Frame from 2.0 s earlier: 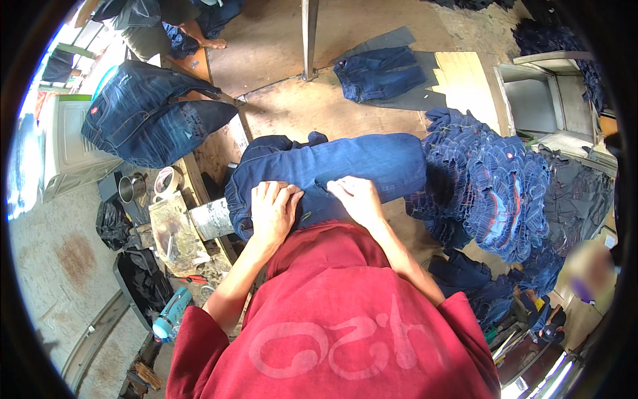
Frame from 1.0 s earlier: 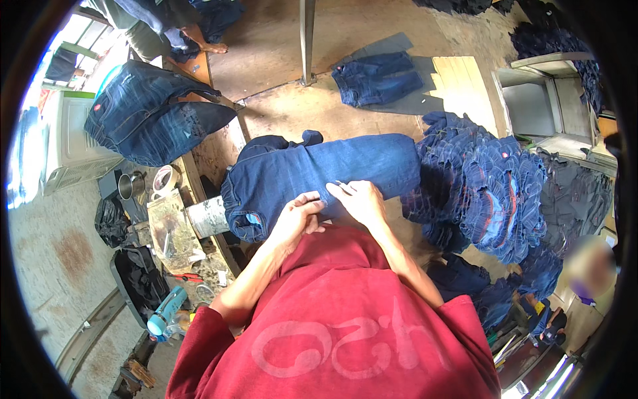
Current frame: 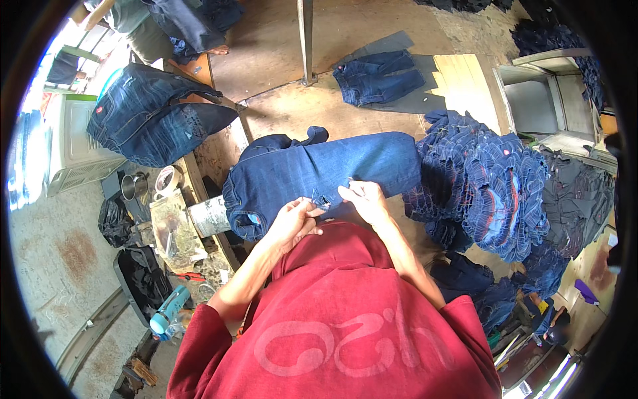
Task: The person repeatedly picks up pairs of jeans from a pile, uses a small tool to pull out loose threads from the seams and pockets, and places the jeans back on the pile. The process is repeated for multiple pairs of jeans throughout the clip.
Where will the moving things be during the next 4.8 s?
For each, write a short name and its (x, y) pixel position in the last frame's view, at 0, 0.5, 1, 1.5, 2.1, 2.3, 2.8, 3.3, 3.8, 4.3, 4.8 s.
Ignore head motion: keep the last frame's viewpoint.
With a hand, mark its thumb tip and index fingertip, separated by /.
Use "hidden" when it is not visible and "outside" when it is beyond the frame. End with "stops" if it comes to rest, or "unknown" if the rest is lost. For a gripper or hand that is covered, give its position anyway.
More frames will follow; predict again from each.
blue jeans: (319, 177) (320, 176) (318, 176) (321, 177) (321, 174) (322, 174) (321, 181) (322, 177) (385, 159) (419, 94) (386, 75)
small white blade tool: (351, 183) (350, 184) (348, 185) (352, 185) (345, 181) (348, 181) (419, 173) (439, 173) (428, 179) (401, 257) (468, 294)
left hand: (311, 200)/(316, 205) (321, 198)/(320, 206) (324, 201)/(323, 204) (309, 219)/(314, 185) (304, 217)/(313, 183) (303, 219)/(313, 183) (246, 190)/(233, 190) (246, 198)/(242, 201) (392, 132)/(396, 134) (455, 65)/(457, 67) (307, 37)/(307, 49)
right hand: (338, 190)/(345, 198) (338, 190)/(347, 199) (338, 191)/(349, 201) (352, 188)/(357, 193) (340, 183)/(352, 186) (343, 183)/(354, 186) (411, 170)/(415, 176) (428, 163)/(425, 171) (423, 175)/(424, 186) (398, 251)/(392, 257) (472, 286)/(461, 287)

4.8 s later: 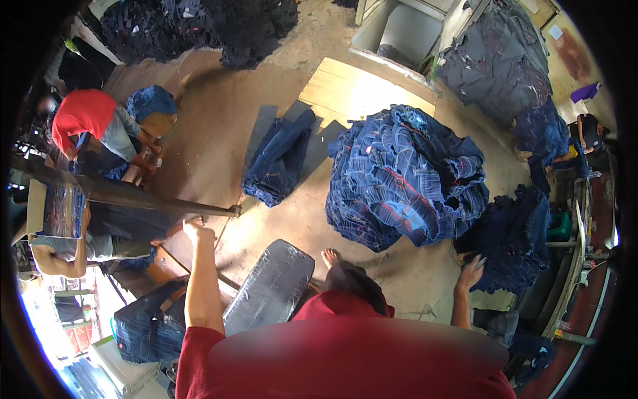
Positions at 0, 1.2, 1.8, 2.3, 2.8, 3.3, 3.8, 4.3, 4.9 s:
blue jeans with red patch: hidden (418, 131) (365, 45) (292, 208) (273, 292) (271, 301) (269, 305) (266, 303) (274, 300)
small white blade tool: (480, 262) (435, 114) outside (315, 248) (271, 337) (304, 212) (280, 237) (295, 281) (335, 241)
left hand: (184, 217)/(196, 219) (285, 203)/(290, 201) outside/(338, 26) (264, 225)/(274, 218) (225, 316)/(232, 311) (261, 332)/(253, 319) (263, 300)/(246, 287) (221, 299)/(212, 303) (227, 333)/(254, 328)
right hand: (475, 254)/(468, 262) (437, 135)/(442, 123) outside (322, 257)/(315, 240) (278, 347)/(271, 331) (295, 219)/(304, 213) (282, 244)/(283, 237) (295, 289)/(294, 282) (325, 243)/(336, 249)

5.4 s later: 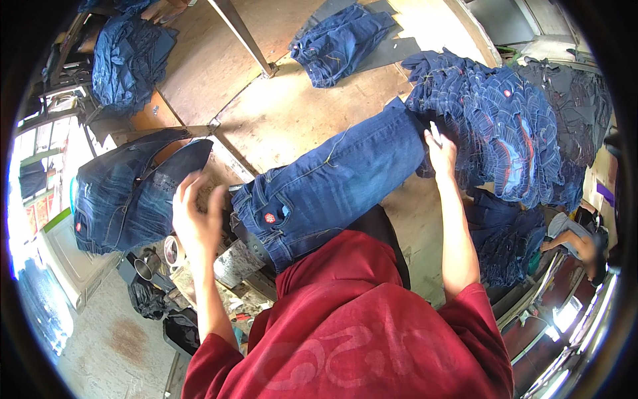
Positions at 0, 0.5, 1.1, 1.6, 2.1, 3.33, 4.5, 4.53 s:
small white blade tool: (435, 133) (320, 180) (316, 186) (319, 187) (319, 176) (322, 177) (319, 183) (321, 185)
left hand: (239, 190)/(216, 178) (311, 167)/(297, 163) (313, 164)/(295, 165) (312, 162)/(298, 164) (313, 162)/(300, 164) (312, 159)/(297, 165) (315, 161)/(305, 150) (315, 161)/(305, 151)
right hand: (426, 130)/(432, 135) (326, 191)/(322, 179) (320, 195)/(317, 184) (321, 192)/(320, 184) (323, 189)/(321, 180) (324, 185)/(323, 179) (324, 192)/(321, 185) (324, 193)/(321, 186)

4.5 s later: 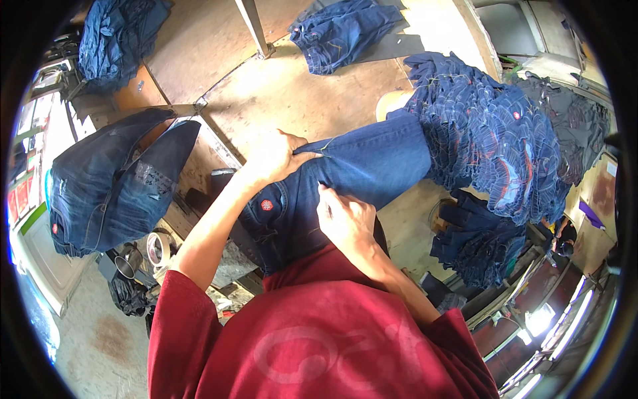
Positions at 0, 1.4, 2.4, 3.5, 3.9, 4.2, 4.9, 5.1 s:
small white blade tool: (323, 188) (329, 189) (431, 165) (423, 115) (373, 162) (363, 149) (372, 154) (370, 151)
left hand: (316, 160)/(305, 147) (317, 158)/(308, 146) (325, 194)/(333, 162) (366, 125)/(340, 127) (375, 116)/(348, 121) (371, 115)/(345, 119) (373, 115)/(355, 114) (371, 116)/(354, 115)
right hand: (326, 196)/(323, 189) (330, 195)/(328, 186) (425, 173)/(423, 167) (416, 119)/(420, 115) (379, 174)/(377, 163) (368, 160)/(365, 150) (377, 164)/(375, 156) (374, 158)/(372, 152)

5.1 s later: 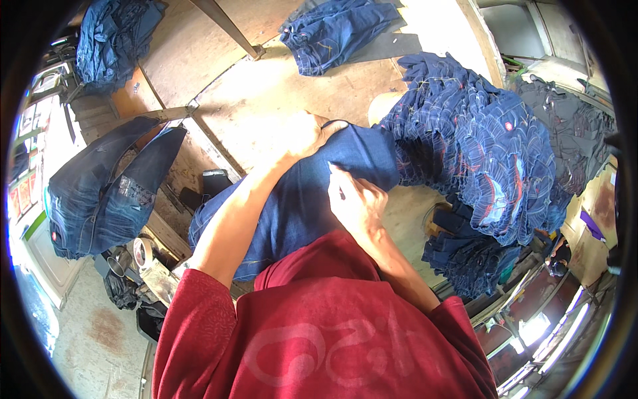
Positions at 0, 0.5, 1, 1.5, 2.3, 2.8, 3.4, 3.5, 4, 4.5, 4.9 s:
small white blade tool: (332, 168) (347, 202) (335, 172) (336, 168) (342, 170) (338, 169) (358, 190) (384, 185) (369, 172) (381, 184) (367, 183)
left hand: (341, 128)/(325, 126) (345, 126)/(317, 132) (345, 126)/(319, 130) (345, 125)/(318, 131) (342, 127)/(326, 125) (345, 126)/(318, 131) (336, 131)/(318, 129) (327, 139)/(311, 132) (304, 196)/(301, 193) (343, 190)/(338, 182) (342, 192)/(344, 194)
right hand: (336, 175)/(334, 169) (345, 204)/(344, 195) (339, 183)/(337, 179) (341, 177)/(338, 174) (345, 179)/(343, 176) (342, 179)/(341, 177) (359, 198)/(364, 182) (372, 192)/(380, 181) (363, 173)/(368, 174) (365, 179)/(368, 177) (352, 184)/(362, 187)

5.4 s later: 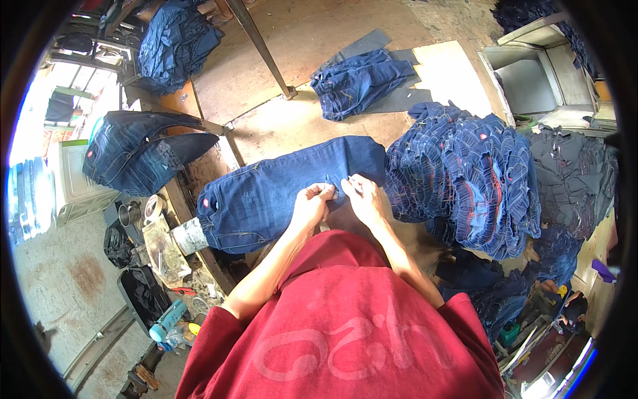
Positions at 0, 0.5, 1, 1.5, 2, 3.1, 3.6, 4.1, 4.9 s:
small white blade tool: (354, 185) (355, 189) (355, 190) (352, 193) (352, 194) (323, 196) (329, 211) (345, 190) (358, 203)
left hand: (330, 185)/(333, 193) (319, 192)/(324, 196) (318, 190)/(323, 199) (323, 189)/(326, 197) (323, 188)/(326, 197) (320, 216)/(317, 178) (316, 223)/(319, 180) (317, 222)/(320, 183) (220, 228)/(234, 220)
right hand: (343, 180)/(352, 191) (343, 183)/(352, 194) (342, 186)/(350, 196) (341, 190)/(348, 197) (342, 191)/(349, 199) (335, 204)/(338, 201) (335, 212)/(333, 207) (355, 188)/(358, 189) (360, 208)/(359, 208)

